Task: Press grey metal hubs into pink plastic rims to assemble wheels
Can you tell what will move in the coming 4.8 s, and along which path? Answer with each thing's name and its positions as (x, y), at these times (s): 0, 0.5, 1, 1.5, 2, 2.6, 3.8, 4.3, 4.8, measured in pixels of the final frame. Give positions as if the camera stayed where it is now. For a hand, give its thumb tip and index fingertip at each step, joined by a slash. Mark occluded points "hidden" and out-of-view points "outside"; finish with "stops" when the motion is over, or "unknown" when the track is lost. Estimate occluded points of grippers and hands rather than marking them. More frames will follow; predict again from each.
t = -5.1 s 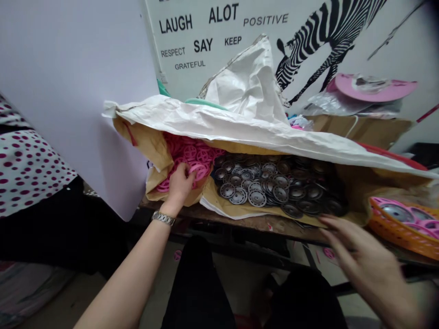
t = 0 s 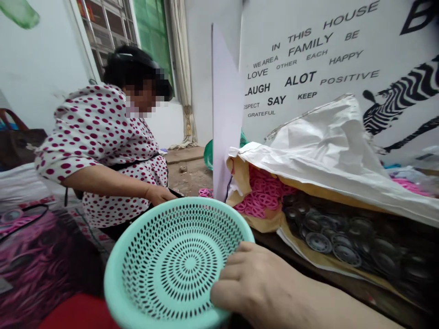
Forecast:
mint green plastic basket: (180, 260) (145, 255) (178, 181) (178, 181) hidden hidden hidden hidden hidden
pink plastic rim: hidden hidden (275, 317) (321, 294) (334, 299) outside outside outside outside
grey metal hub: hidden hidden hidden (337, 303) (390, 324) (375, 328) outside outside outside
left hand: (180, 180)/(181, 196) (203, 223)/(205, 226) (289, 319)/(291, 322) (337, 300)/(334, 297) (348, 302)/(336, 296) (348, 325)/(362, 317) outside outside outside
right hand: (221, 309)/(233, 318) (187, 258)/(184, 258) (259, 276)/(250, 264) (342, 305)/(345, 311) (397, 324)/outside outside unknown

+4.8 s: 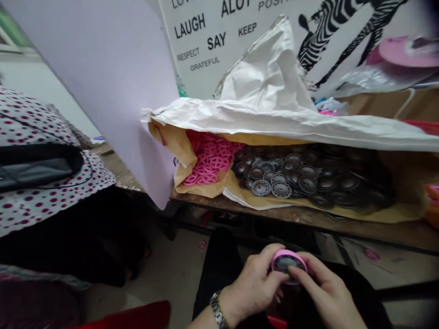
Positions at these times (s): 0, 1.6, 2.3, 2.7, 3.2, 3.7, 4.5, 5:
pink plastic rim: hidden hidden (227, 185) (244, 206) (245, 208) (265, 216) (284, 232) (289, 237)
grey metal hub: hidden hidden hidden hidden (268, 178) (286, 218) (284, 238) (289, 243)
left hand: (285, 279)/(289, 253) (217, 178)/(210, 177) (233, 192)/(225, 172) (251, 216)/(242, 191) (252, 217)/(241, 189) (270, 223)/(267, 209) (282, 231)/(288, 233) (288, 235)/(289, 241)
right hand: (288, 265)/(283, 262) (410, 231)/(388, 221) (256, 186)/(263, 181) (257, 188)/(261, 177) (267, 178)/(271, 185) (286, 215)/(283, 219) (289, 236)/(285, 234) (292, 235)/(289, 242)

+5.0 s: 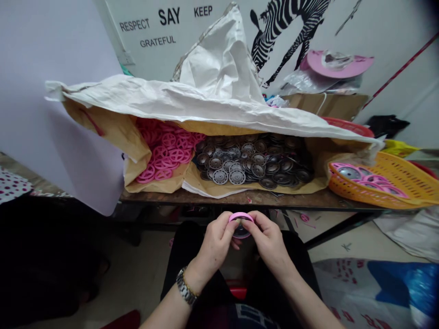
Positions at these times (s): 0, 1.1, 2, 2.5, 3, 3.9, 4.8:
grey metal hub: hidden hidden (251, 205) (252, 211) (252, 217) (244, 223) (252, 230)
pink plastic rim: hidden hidden hidden hidden (188, 165) (242, 224) (252, 225)
left hand: (239, 220)/(242, 225) (243, 181)/(236, 174) (234, 182)/(234, 184) (182, 157)/(179, 151) (191, 174)/(188, 154) (244, 228)/(244, 218) (251, 229)/(253, 228)
right hand: (243, 219)/(241, 226) (369, 187)/(371, 178) (260, 209)/(251, 206) unknown

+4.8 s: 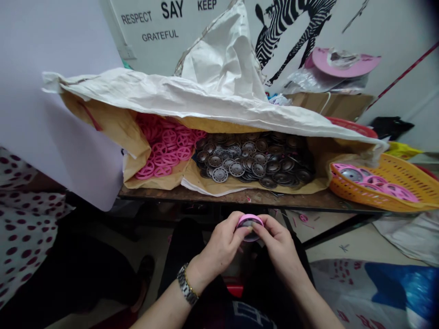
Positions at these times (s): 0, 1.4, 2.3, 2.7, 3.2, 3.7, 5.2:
pink plastic rim: hidden hidden (198, 199) (209, 208) (210, 210) (219, 218) (228, 231)
grey metal hub: hidden hidden hidden hidden (231, 179) (231, 214) (239, 222)
left hand: (250, 228)/(251, 227) (171, 161)/(169, 155) (203, 206)/(194, 188) (215, 216)/(204, 195) (216, 221)/(205, 195) (229, 229)/(219, 200) (223, 235)/(227, 230)
right hand: (252, 223)/(249, 226) (313, 196)/(308, 188) (223, 176)/(214, 173) (220, 175)/(214, 173) (232, 179)/(236, 184) (231, 211)/(233, 212) (241, 219)/(237, 215)

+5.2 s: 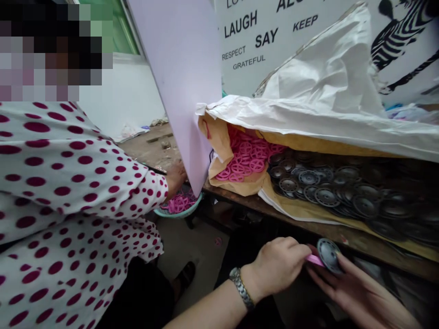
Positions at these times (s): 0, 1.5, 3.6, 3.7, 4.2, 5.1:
pink plastic rim: (314, 259) (325, 253) hidden hidden hidden hidden
pink plastic rim: hidden hidden hidden hidden (314, 208) (283, 216)
left hand: (306, 260)/(312, 257) (322, 259)/(323, 256) (244, 177)/(242, 178) (245, 175)/(245, 179) (311, 217)/(309, 222) (285, 214)/(279, 220)
right hand: (337, 253)/(326, 246) (330, 255)/(323, 249) outside outside/(425, 262) (341, 223)/(323, 218) (302, 194)/(295, 183)

